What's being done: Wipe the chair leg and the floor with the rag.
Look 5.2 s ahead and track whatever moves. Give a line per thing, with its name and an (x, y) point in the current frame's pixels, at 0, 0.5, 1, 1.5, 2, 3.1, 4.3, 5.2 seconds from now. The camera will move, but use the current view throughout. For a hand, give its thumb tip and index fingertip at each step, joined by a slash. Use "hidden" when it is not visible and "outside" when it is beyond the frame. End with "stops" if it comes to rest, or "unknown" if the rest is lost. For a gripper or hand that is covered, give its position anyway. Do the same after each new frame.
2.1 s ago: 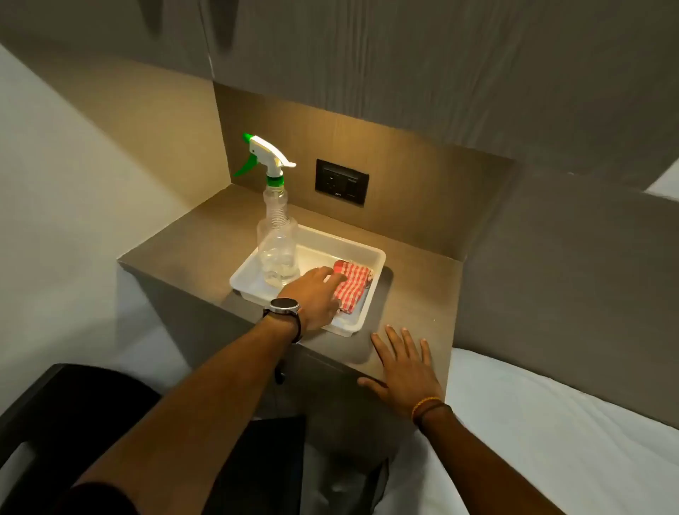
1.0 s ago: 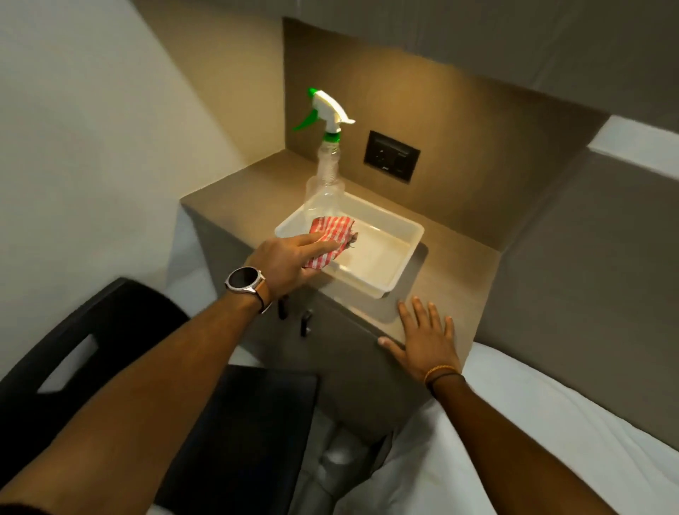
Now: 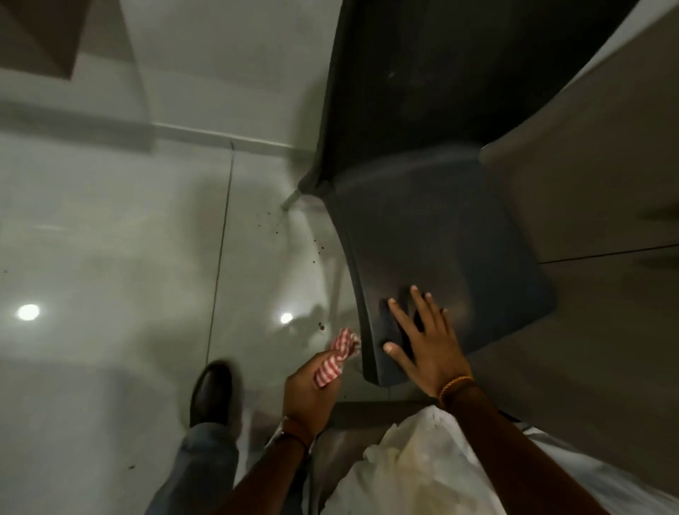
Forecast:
red and white checkered rag: (337, 357) (358, 363) (337, 346) (359, 365) (338, 339) (336, 337) (353, 360) (270, 238)
left hand: (342, 364)/(341, 347) (354, 361)/(359, 353) (338, 342)/(338, 330) (362, 358)/(368, 348) (328, 339)/(330, 347) (335, 340)/(341, 341) (355, 358)/(358, 347) (273, 235)/(278, 228)
right hand: (387, 340)/(393, 299) (385, 336)/(396, 298) (384, 339)/(392, 300) (385, 335)/(392, 298) (386, 338)/(392, 300) (385, 337)/(392, 301) (385, 338)/(392, 301) (329, 228)/(343, 187)

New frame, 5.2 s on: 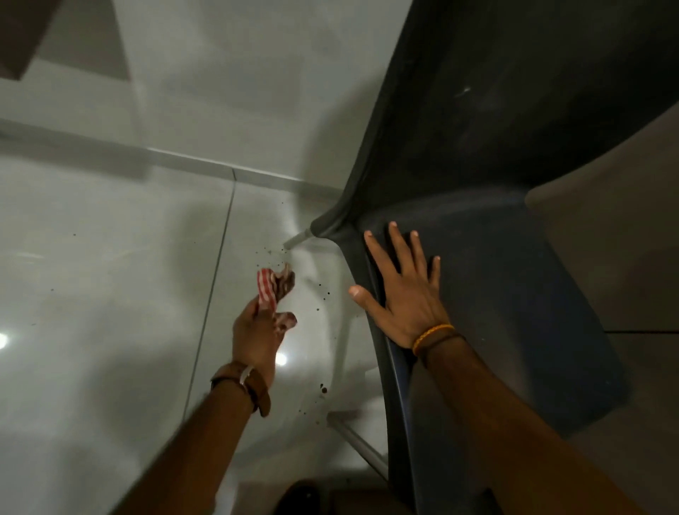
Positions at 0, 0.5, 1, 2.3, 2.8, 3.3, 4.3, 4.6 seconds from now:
red and white checkered rag: (274, 292) (306, 220) (304, 222) (303, 218) (293, 228) (294, 226) (289, 229) (285, 233)
left hand: (277, 289)/(284, 278) (307, 228)/(312, 223) (301, 223)/(308, 217) (301, 218)/(311, 223) (292, 220)/(302, 235) (293, 228)/(302, 233) (300, 249)/(294, 239) (288, 229)/(295, 231)

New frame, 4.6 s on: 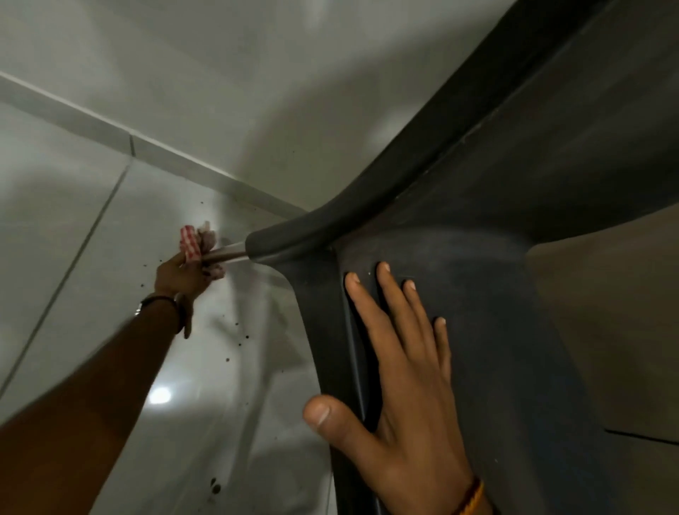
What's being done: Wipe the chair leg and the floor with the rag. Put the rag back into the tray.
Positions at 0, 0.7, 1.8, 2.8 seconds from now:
red and white checkered rag: (196, 245) (220, 197) hidden hidden
left hand: (203, 240)/(214, 246) (215, 218)/(229, 225) unknown
right hand: (311, 401)/(349, 267) (307, 385)/(354, 270) unknown

